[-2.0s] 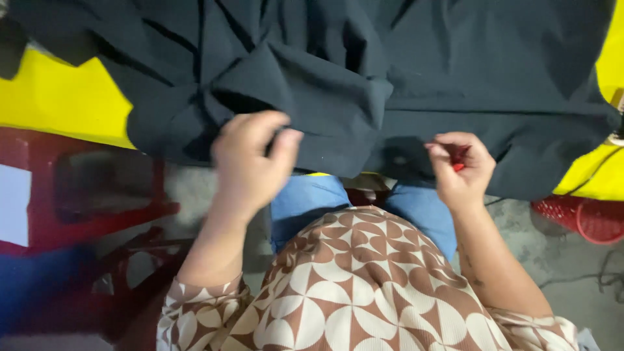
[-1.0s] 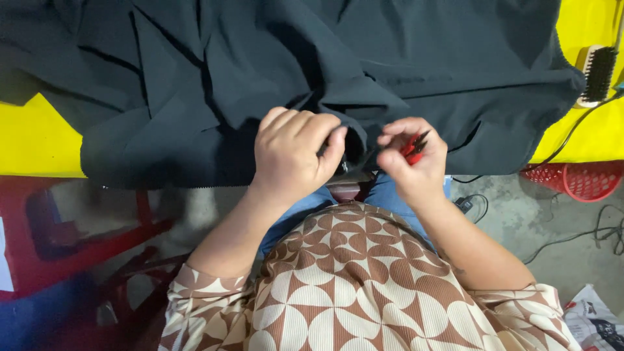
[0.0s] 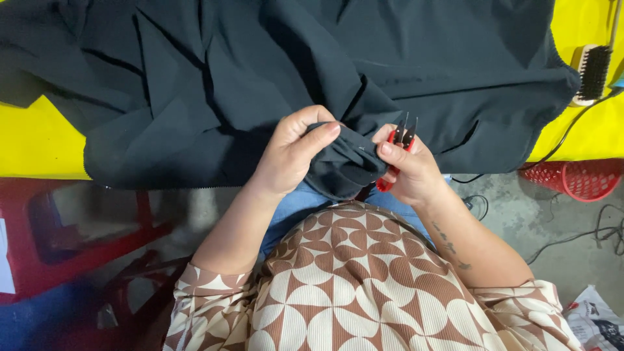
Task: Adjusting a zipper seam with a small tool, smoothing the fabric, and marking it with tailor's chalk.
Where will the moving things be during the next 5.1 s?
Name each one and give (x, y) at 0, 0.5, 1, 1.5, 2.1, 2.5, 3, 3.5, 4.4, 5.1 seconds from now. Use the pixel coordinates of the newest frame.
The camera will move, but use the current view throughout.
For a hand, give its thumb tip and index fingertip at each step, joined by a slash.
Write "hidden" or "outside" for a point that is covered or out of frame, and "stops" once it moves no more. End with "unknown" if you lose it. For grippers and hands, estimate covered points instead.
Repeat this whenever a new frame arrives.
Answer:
red thread snips: (397, 151) (405, 150) (409, 156) (395, 178) (394, 159) (398, 159) (398, 162) (405, 157) (414, 172) (416, 150)
left hand: (338, 128)/(343, 136) (300, 109)/(304, 131) (346, 166)/(344, 159) (356, 165)/(340, 158) (337, 147)/(334, 154) (329, 147)/(337, 161) (334, 137)/(334, 152) (329, 141)/(338, 150) (346, 164)/(344, 145) (333, 155)/(330, 135)
right hand: (377, 149)/(370, 147) (384, 158)/(377, 146) (373, 162)/(371, 131) (367, 180)/(365, 146) (361, 159)/(375, 127) (368, 151)/(381, 130) (364, 159)/(377, 137) (373, 149)/(383, 128) (378, 158)/(388, 146) (397, 137)/(390, 152)

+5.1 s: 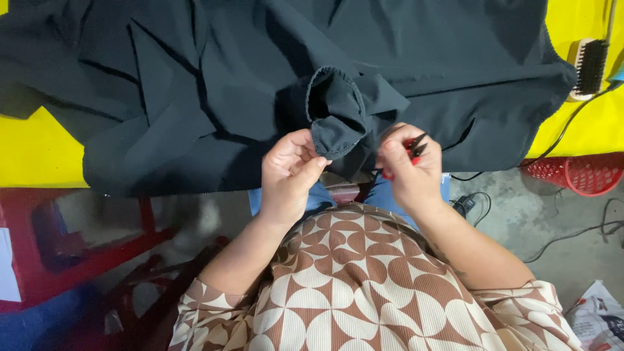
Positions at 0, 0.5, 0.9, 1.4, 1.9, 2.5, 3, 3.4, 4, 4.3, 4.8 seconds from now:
red thread snips: (409, 151) (403, 156) (385, 178) (396, 172) (387, 171) (390, 173) (389, 174) (386, 173) (386, 172) (394, 171) (417, 149)
left hand: (326, 159)/(322, 139) (327, 161)/(321, 148) (341, 164)/(341, 155) (343, 162)/(342, 153) (343, 162)/(341, 155) (343, 167)/(343, 161) stops
right hand: (389, 139)/(383, 154) (375, 147)/(372, 142) (346, 161)/(349, 147) (367, 180)/(376, 142) (357, 175)/(365, 154) (361, 172)/(366, 152) (359, 174)/(363, 154) (358, 173)/(362, 154) (357, 171)/(364, 156) (362, 170)/(367, 156) (390, 150)/(402, 123)

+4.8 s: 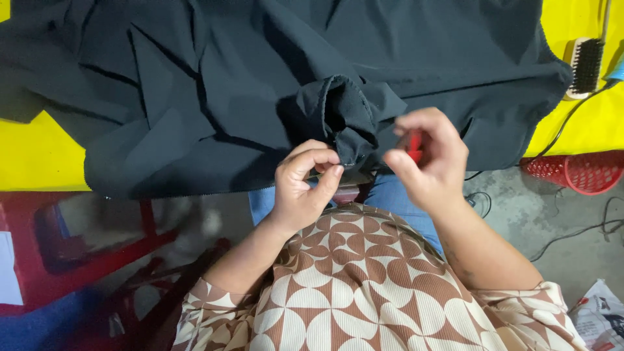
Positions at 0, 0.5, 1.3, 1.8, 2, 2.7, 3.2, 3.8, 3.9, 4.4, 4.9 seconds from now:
red thread snips: (413, 148) (397, 157) (411, 138) (404, 140) (383, 147) (421, 154) (405, 161) (425, 166) (431, 167) (405, 162) (393, 167)
left hand: (341, 166)/(339, 162) (327, 141)/(310, 123) (303, 149)/(305, 158) (272, 171)/(325, 142) (226, 175)/(327, 98) (205, 170)/(273, 103) (315, 167)/(330, 112) (330, 180)/(317, 182) (324, 176)/(315, 175) (281, 149)/(283, 149) (288, 155)/(290, 155)
right hand: (387, 149)/(398, 123) (365, 165)/(371, 158) (403, 110)/(395, 124) (390, 110)/(385, 124) (374, 118)/(376, 133) (428, 123)/(420, 118) (371, 141)/(376, 138) (393, 151)/(396, 147) (401, 149)/(405, 146) (376, 150)/(377, 146) (358, 165)/(362, 145)

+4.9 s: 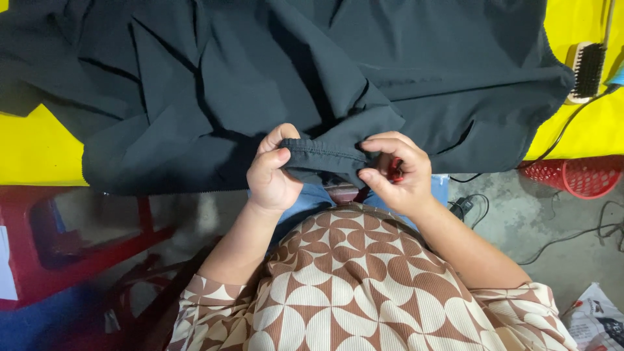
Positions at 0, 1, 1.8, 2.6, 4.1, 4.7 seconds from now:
red thread snips: (396, 171) (386, 178) (388, 189) (449, 157) (457, 142) (431, 138)
left hand: (290, 156)/(293, 156) (292, 162)/(296, 159) (320, 183)/(319, 179) (327, 165)/(339, 166) (297, 144)/(307, 147) (317, 157)/(291, 122)
right hand: (361, 168)/(365, 148) (348, 177)/(354, 154) (350, 189)/(358, 181) (421, 146)/(435, 150) (443, 140)/(449, 121) (402, 121)/(413, 113)

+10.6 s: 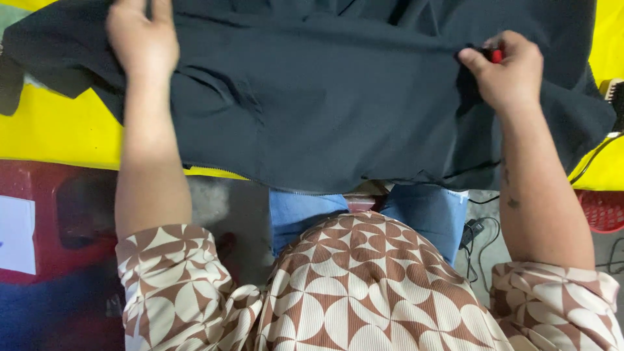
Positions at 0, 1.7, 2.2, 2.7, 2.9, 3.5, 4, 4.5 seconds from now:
dark zippered jacket: (327, 88) (347, 86) (347, 86) (335, 91) (339, 90) (357, 90) (342, 98) (356, 93)
left hand: outside/(159, 13) (297, 129)/(285, 114) (298, 129)/(287, 113) (334, 174)/(353, 152) (346, 172)/(359, 160) (409, 208)/(402, 203) (168, 60)/(176, 50) (227, 30)/(230, 27)

